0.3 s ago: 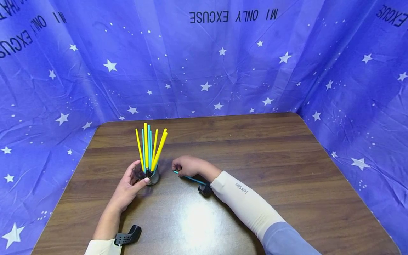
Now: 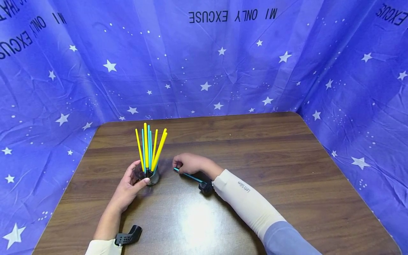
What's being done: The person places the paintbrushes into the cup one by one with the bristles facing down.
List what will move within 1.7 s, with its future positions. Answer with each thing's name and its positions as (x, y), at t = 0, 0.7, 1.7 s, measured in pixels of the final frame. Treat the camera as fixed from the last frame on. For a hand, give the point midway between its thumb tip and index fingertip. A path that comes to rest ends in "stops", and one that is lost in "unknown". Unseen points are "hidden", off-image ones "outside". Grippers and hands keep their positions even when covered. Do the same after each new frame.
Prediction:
turquoise paintbrush: (190, 176) (189, 167) (164, 150)
right hand: (177, 171) (176, 146) (178, 127)

